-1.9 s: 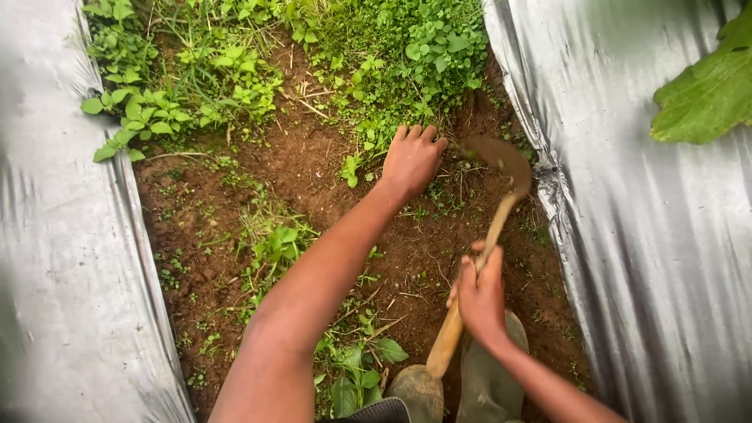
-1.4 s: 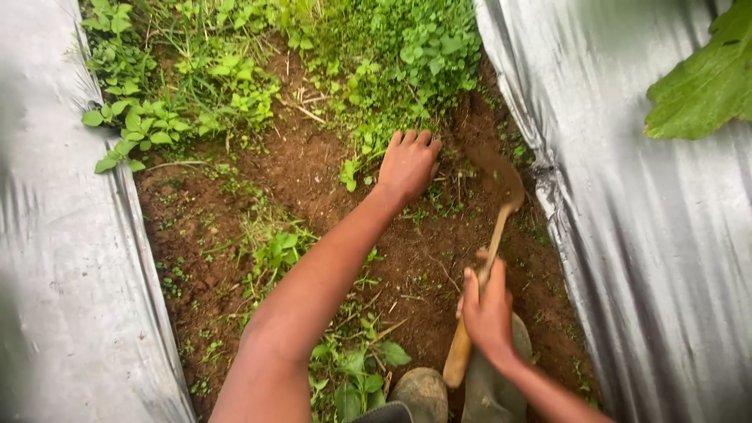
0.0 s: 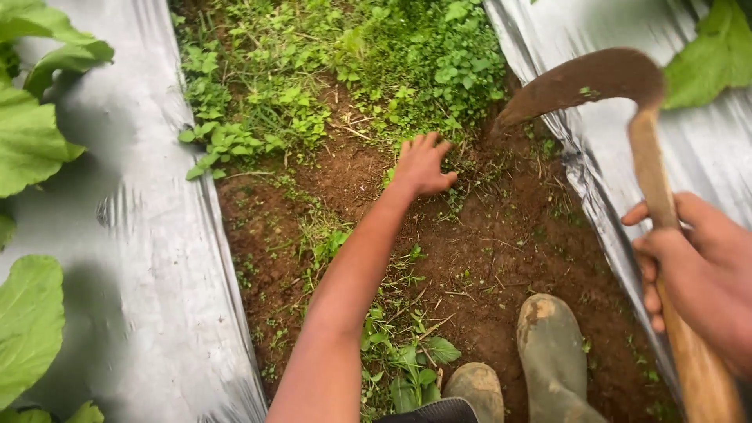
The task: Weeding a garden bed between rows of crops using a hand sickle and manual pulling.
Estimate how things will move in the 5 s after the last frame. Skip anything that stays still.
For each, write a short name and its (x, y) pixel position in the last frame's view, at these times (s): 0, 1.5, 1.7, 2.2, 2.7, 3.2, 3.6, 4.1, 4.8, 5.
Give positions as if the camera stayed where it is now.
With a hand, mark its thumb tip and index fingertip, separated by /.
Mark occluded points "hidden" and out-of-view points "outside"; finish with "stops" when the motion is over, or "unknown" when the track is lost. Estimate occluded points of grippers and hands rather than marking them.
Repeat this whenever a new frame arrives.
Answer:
hand sickle with wooden handle: (656, 188) (468, 229) (476, 220) (502, 228) (507, 247) (505, 239) (501, 251) (496, 241) (498, 261) (524, 255)
left hand: (459, 177)/(454, 142) (458, 179)/(458, 145) (455, 188)/(458, 162) (435, 196)/(441, 179) (454, 183)/(455, 166) (445, 170)/(446, 172) (440, 170)/(443, 172) (440, 184)/(440, 179) (454, 196)/(447, 192) (475, 183)/(459, 172)
right hand: (647, 240)/(626, 222) (447, 240)/(446, 236) (460, 229)/(455, 228) (484, 241)/(476, 243) (481, 265)/(482, 258) (483, 259)/(480, 251) (479, 269)/(475, 264) (478, 257)/(471, 256) (474, 276)/(470, 275) (495, 269)/(495, 270)

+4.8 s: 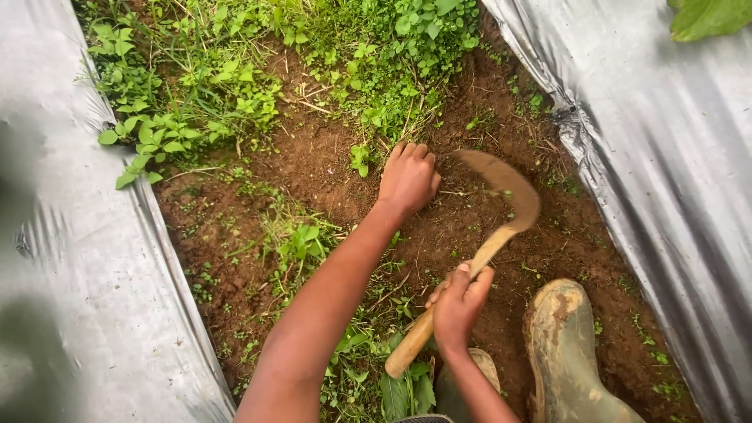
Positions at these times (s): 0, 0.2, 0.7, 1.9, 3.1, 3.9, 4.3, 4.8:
hand sickle with wooden handle: (490, 248) (519, 240) (541, 242) (474, 193) (481, 192) (445, 192) (442, 187) (456, 190)
left hand: (437, 174)/(429, 169) (459, 158)/(441, 145) (466, 128)/(472, 137) (413, 158)/(403, 138) (376, 153)/(378, 146) (365, 158)/(368, 152) (366, 165)/(370, 160) (372, 176)/(375, 169)
right hand: (463, 268)/(460, 267) (487, 259)/(486, 260) (506, 261)/(507, 260) (458, 215)/(450, 210) (469, 215)/(460, 218) (439, 219)/(434, 220) (438, 214)/(435, 212) (446, 219)/(441, 217)

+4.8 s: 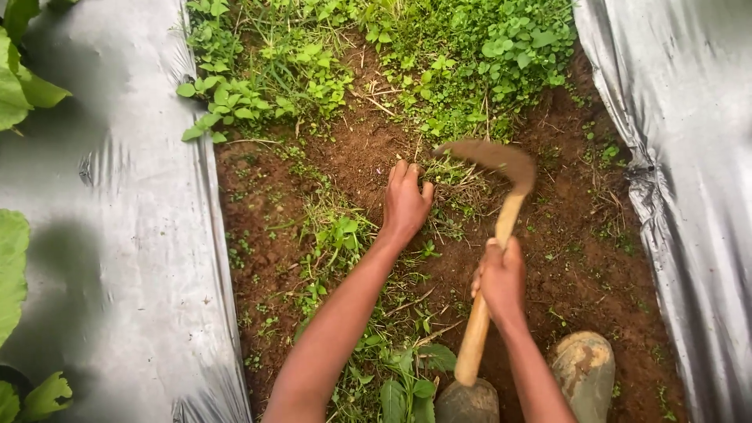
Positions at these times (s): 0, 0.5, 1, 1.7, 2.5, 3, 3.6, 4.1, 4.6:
hand sickle with wooden handle: (506, 220) (517, 231) (507, 245) (483, 259) (526, 268) (500, 275) (514, 271) (513, 258) (474, 268)
small clump of uprooted weeds: (447, 194) (447, 194) (445, 197) (446, 200) (453, 214) (454, 213) (454, 206) (456, 207) (453, 214)
left hand: (421, 186)/(425, 180) (429, 191)/(427, 188) (442, 202)/(440, 191) (447, 209)/(445, 195) (467, 219)/(456, 211) (465, 216)/(459, 206) (463, 208)/(463, 196) stops
right hand: (490, 246)/(484, 242) (495, 250)/(487, 253) (488, 270)/(482, 267) (470, 281)/(462, 282) (500, 280)/(494, 275) (479, 293)/(470, 288) (492, 288)/(484, 283) (492, 272)/(485, 269) (461, 290)/(453, 288)

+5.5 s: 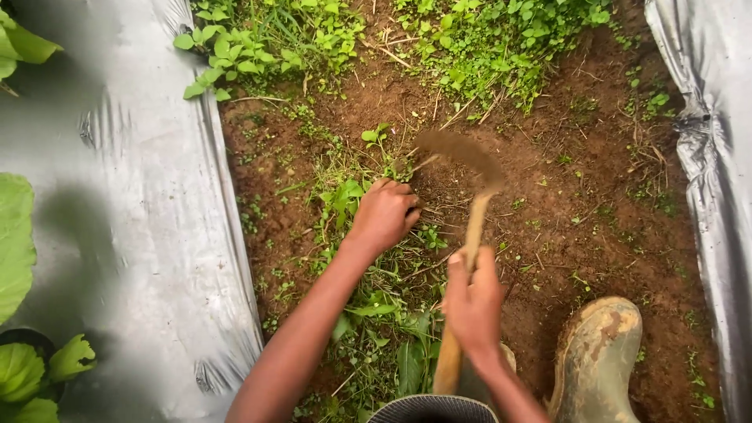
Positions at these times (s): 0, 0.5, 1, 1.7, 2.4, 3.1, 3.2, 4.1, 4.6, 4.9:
hand sickle with wooden handle: (475, 227) (578, 209) (579, 206) outside outside (646, 90) (650, 90) (641, 104) (640, 123) (652, 86)
left hand: (419, 212)/(417, 208) (413, 165)/(418, 159) (404, 177)/(407, 158) (428, 267)/(434, 231) (440, 306)/(435, 272) (576, 114)/(527, 79) (580, 111)/(528, 63) (498, 99)/(493, 99) (494, 100)/(489, 102) (555, 67)/(517, 49)
right hand: (455, 259)/(451, 262) (559, 237)/(548, 232) (559, 230)/(550, 223) outside outside (644, 120)/(632, 110) (644, 124)/(633, 108) (639, 139)/(630, 121) (636, 169)/(627, 152) (645, 125)/(639, 102)

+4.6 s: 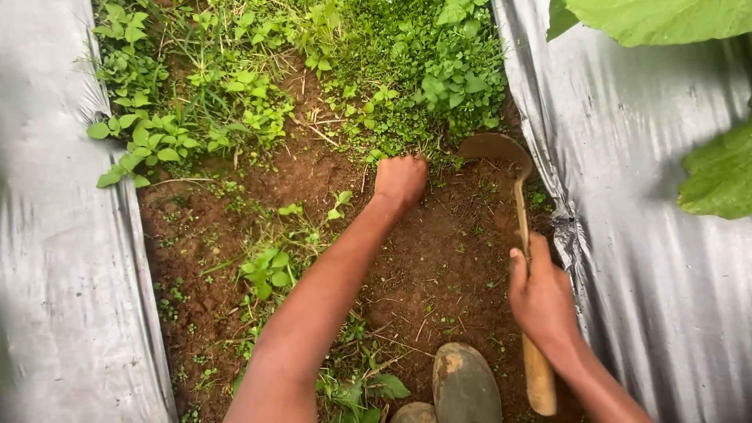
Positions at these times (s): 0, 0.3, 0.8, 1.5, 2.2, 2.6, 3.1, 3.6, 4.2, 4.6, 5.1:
hand sickle with wooden handle: (522, 220) (523, 197) (529, 207) (509, 198) (477, 201) (503, 211) (492, 219) (475, 228) (467, 198) (459, 196) (455, 190)
left hand: (416, 173)/(413, 172) (458, 158)/(428, 136) (426, 160)/(421, 156) (406, 156)/(407, 141) (402, 163)/(405, 155) (399, 178)/(406, 172) (402, 186)/(403, 173) (382, 184)/(386, 170) (370, 160)/(371, 149) (357, 161)/(359, 159) (358, 164)/(363, 162)
right hand: (519, 261)/(515, 243) (518, 231)/(515, 207) (523, 248)/(521, 223) (498, 238)/(495, 218) (471, 236)/(466, 217) (487, 245)/(482, 228) (475, 252)/(472, 239) (460, 263)/(455, 256) (455, 229)/(448, 225) (451, 230)/(443, 227) (442, 220)/(435, 218)

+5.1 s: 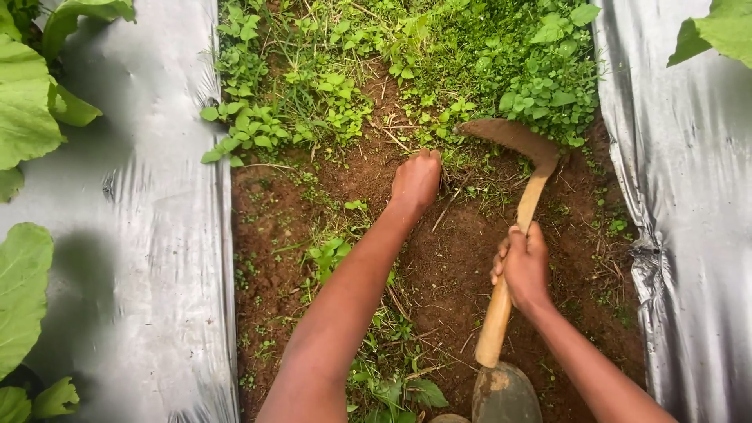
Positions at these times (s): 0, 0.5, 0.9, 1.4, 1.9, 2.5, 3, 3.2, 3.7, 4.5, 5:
hand sickle with wooden handle: (529, 204) (522, 213) (524, 215) (513, 233) (502, 255) (540, 241) (543, 233) (518, 253) (516, 247) (514, 238) (524, 240)
left hand: (428, 169)/(432, 168) (441, 202)/(437, 187) (438, 200)/(438, 177) (443, 207)/(448, 190) (448, 217)/(463, 183) (443, 222)/(446, 193) (440, 214)/(438, 184) (439, 214)/(437, 185) (436, 216)/(437, 192) (433, 221)/(429, 207) (428, 233)/(419, 230)
right hand: (511, 232)/(503, 230) (507, 244)/(498, 244) (510, 241)/(500, 242) (504, 259)/(495, 263) (495, 288)/(485, 289) (522, 269)/(513, 268) (520, 260)/(513, 256) (505, 283)/(497, 282) (504, 277)/(495, 277) (499, 263)/(490, 262) (507, 267)/(498, 264)

